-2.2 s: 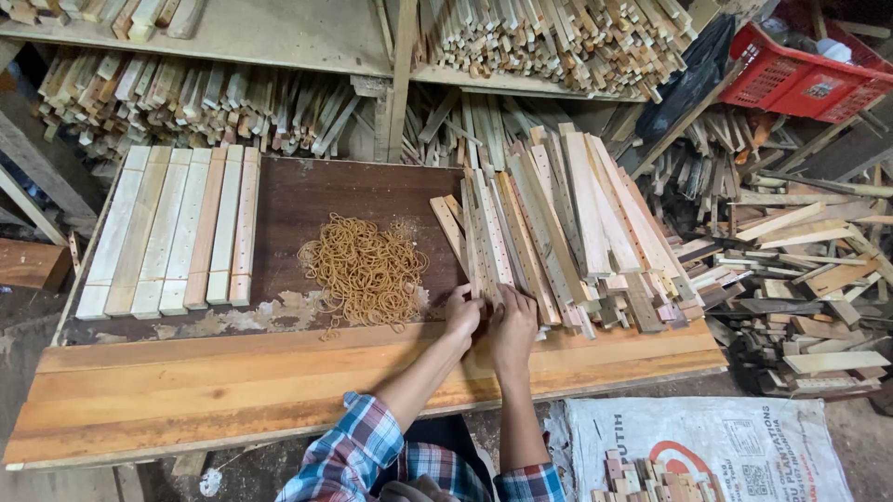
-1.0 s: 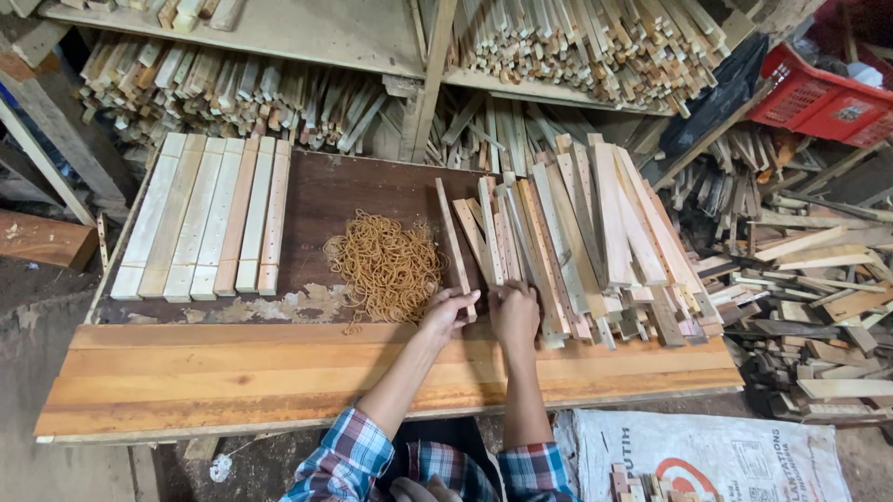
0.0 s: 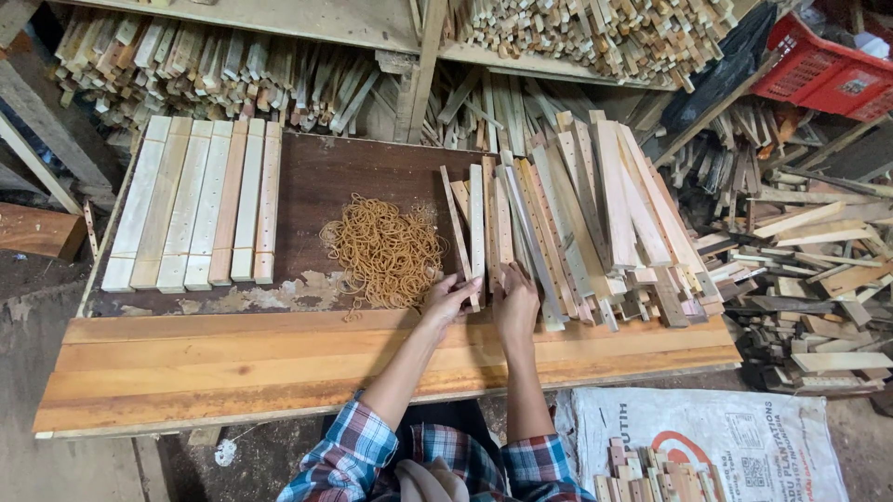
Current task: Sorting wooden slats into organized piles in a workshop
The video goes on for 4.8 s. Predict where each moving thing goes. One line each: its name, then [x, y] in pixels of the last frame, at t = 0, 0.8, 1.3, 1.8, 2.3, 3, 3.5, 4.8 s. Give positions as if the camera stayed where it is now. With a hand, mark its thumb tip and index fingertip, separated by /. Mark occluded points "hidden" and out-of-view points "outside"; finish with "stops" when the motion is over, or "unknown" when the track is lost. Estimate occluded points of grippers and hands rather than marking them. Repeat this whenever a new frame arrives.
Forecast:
pale wooden slat bundle: [459, 238] [461, 238] [460, 238] [454, 235] [463, 252] [348, 305] [326, 311] [335, 301]
left hand: [485, 278]/[471, 271] [482, 285]/[469, 276] [483, 279]/[469, 277] [467, 272]/[458, 273] [460, 323]/[443, 303] [291, 345]/[293, 316] [413, 312]/[405, 291] [412, 298]/[406, 275]
right hand: [495, 286]/[501, 267] [581, 237]/[579, 234] [540, 262]/[532, 250] [465, 283]/[461, 271] [450, 269]/[472, 245] [433, 285]/[438, 272] [437, 286]/[431, 277] [452, 288]/[455, 295]

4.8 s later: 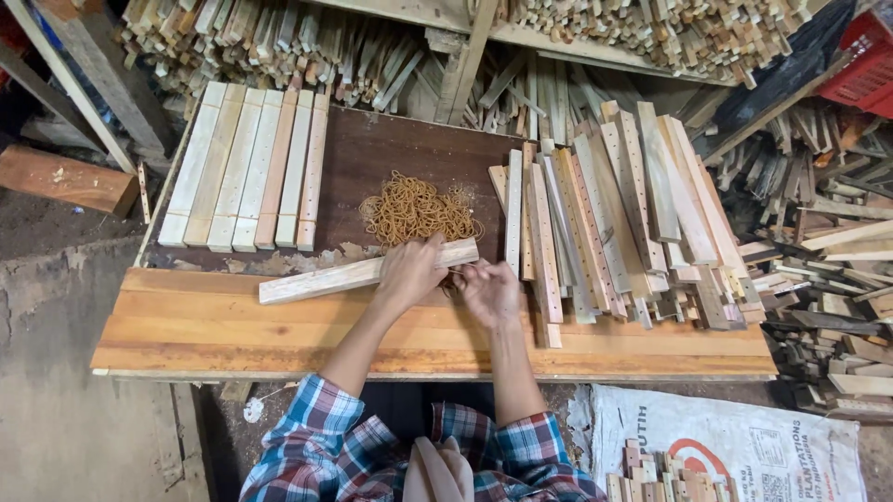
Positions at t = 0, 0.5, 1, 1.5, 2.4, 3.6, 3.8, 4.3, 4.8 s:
pale wooden slat bundle: [370, 272] [375, 283] [377, 277] [376, 306] [446, 236] [367, 277] [367, 277] [363, 283] [361, 270]
left hand: [445, 276]/[441, 253] [455, 302]/[457, 260] [448, 277]/[454, 249] [453, 324]/[460, 272] [448, 272]/[435, 235] [413, 282]/[410, 267] [416, 286]/[411, 267] [417, 290]/[411, 271] [409, 272]/[401, 253]
right hand: [486, 268]/[489, 276] [465, 271]/[462, 249] [510, 293]/[492, 268] [471, 308]/[467, 289] [470, 262]/[456, 250] [473, 194]/[476, 182] [474, 200]/[475, 196] [453, 271]/[448, 252] [499, 308]/[481, 325]

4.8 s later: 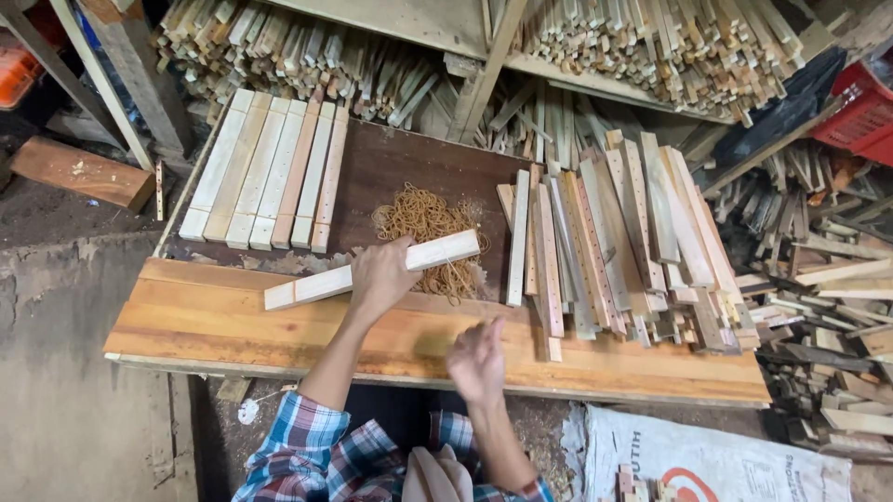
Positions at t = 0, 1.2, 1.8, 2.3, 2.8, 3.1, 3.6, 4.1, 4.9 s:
pale wooden slat bundle: [374, 272] [395, 314] [339, 173] [322, 165] [314, 170] stops
white and pink drilled slat bundle: [518, 237] [518, 237] [518, 237] [518, 237] [518, 237] [523, 220] [522, 252] [525, 259] [372, 277]
left hand: [420, 277]/[413, 259] [428, 342]/[441, 322] [352, 198]/[346, 168] [330, 186]/[323, 160] [484, 252]/[481, 239] [507, 271]/[498, 264] [513, 281]/[508, 273] [516, 293]/[506, 281] [416, 294]/[415, 261]
right hand: [505, 317]/[487, 332] [454, 338]/[444, 332] [335, 218]/[336, 213] [323, 209]/[330, 204] [495, 271]/[502, 263] [500, 285]/[510, 271] [541, 305]/[550, 296] [515, 307]/[519, 295] [473, 260]/[469, 253]

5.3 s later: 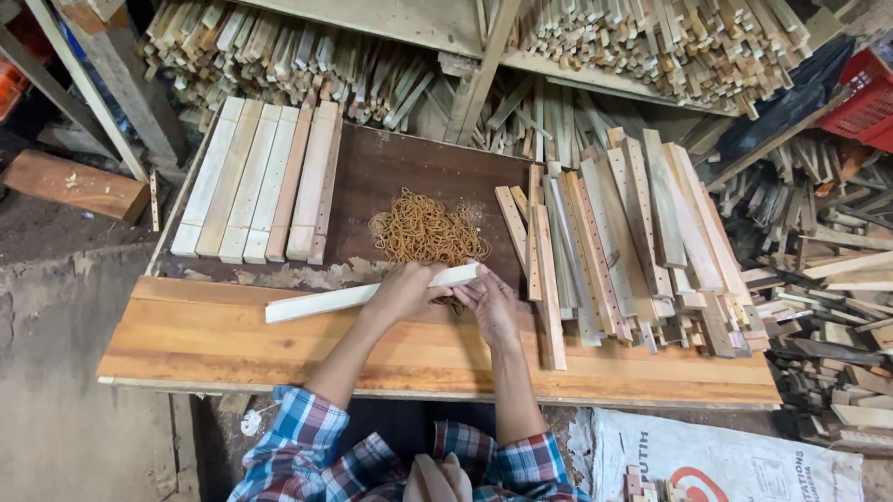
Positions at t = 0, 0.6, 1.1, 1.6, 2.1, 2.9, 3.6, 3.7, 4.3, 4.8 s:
white and pink drilled slat bundle: [373, 293] [374, 294] [374, 289] [380, 285] [389, 286] [387, 284] [395, 293] [401, 277] [474, 235] [376, 290]
left hand: [444, 295]/[444, 279] [438, 301]/[431, 281] [437, 291]/[433, 268] [440, 284]/[437, 260] [446, 284]/[445, 263] [447, 283]/[461, 261] [464, 329]/[467, 286] [477, 331]/[477, 274] [470, 293]/[455, 265] [416, 303]/[416, 286]
right hand: [483, 268]/[472, 262] [470, 235]/[466, 229] [457, 238]/[447, 228] [457, 267]/[455, 255] [491, 288]/[498, 282] [524, 316]/[511, 292] [473, 322]/[472, 310] [482, 313]/[480, 305] [495, 275]/[486, 263] [479, 267]/[475, 261]

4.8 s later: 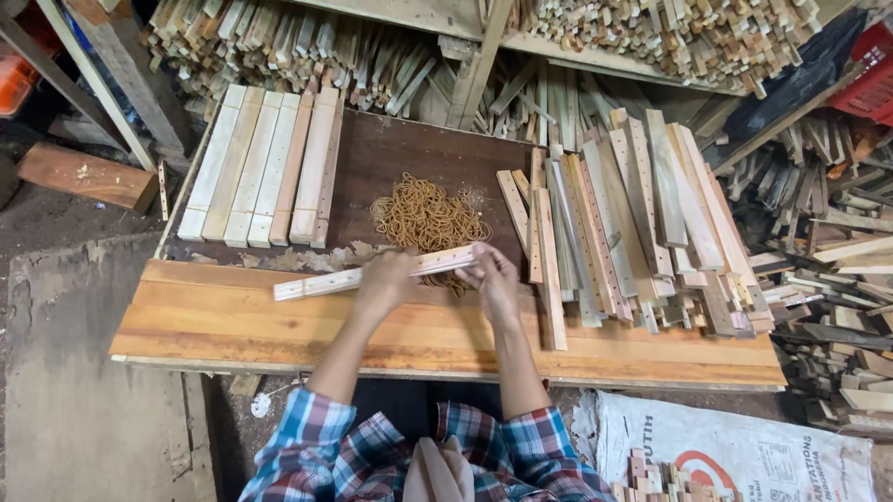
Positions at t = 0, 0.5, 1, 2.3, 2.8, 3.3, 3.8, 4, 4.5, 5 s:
white and pink drilled slat bundle: [377, 273] [373, 281] [383, 261] [389, 267] [393, 287] [390, 287] [296, 154] [296, 155] [297, 150] [291, 153]
left hand: [416, 287]/[417, 271] [432, 288]/[422, 277] [443, 264]/[433, 248] [445, 274]/[439, 254] [454, 298]/[449, 282] [428, 315]/[424, 317] [301, 165]/[296, 161] [296, 174]/[297, 165] [297, 186]/[298, 191] [366, 186]/[359, 162]
right hand: [479, 250]/[475, 245] [454, 225]/[448, 219] [446, 257]/[447, 257] [515, 293]/[499, 271] [481, 268]/[480, 265] [445, 333]/[439, 325] [273, 196]/[283, 191] [274, 187]/[303, 166] [289, 206]/[300, 167] [415, 244]/[420, 221]

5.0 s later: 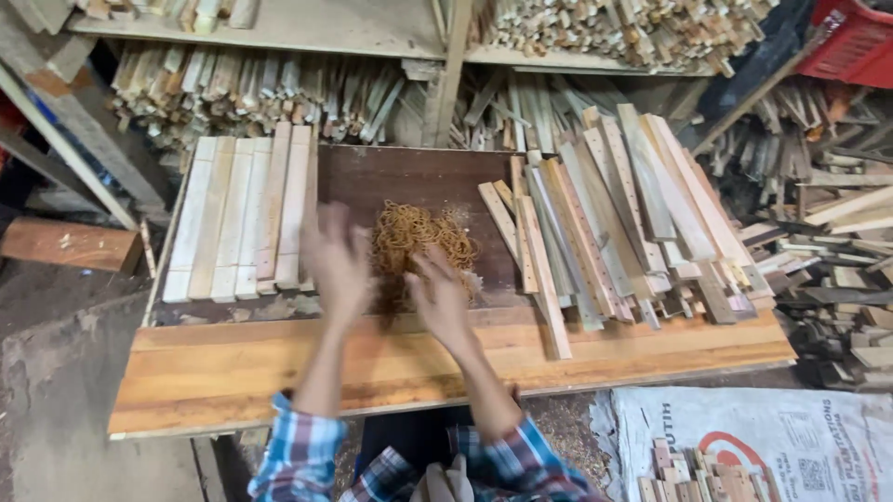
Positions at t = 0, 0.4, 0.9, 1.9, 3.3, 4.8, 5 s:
tan drilled slat bundle: [522, 226] [522, 226] [527, 238] [519, 255] [487, 242] [384, 297] [382, 299]
left hand: [352, 227]/[342, 205] [531, 289]/[516, 275] [521, 306]/[513, 282] [519, 322]/[503, 292] [509, 300]/[498, 287] [313, 352]/[329, 331] [345, 328]/[354, 317]
right hand: [409, 278]/[412, 253] [546, 335]/[553, 315] [527, 285]/[529, 271] [513, 281]/[526, 265] [508, 216]/[515, 228] [463, 256]/[471, 247] [462, 256]/[471, 248]

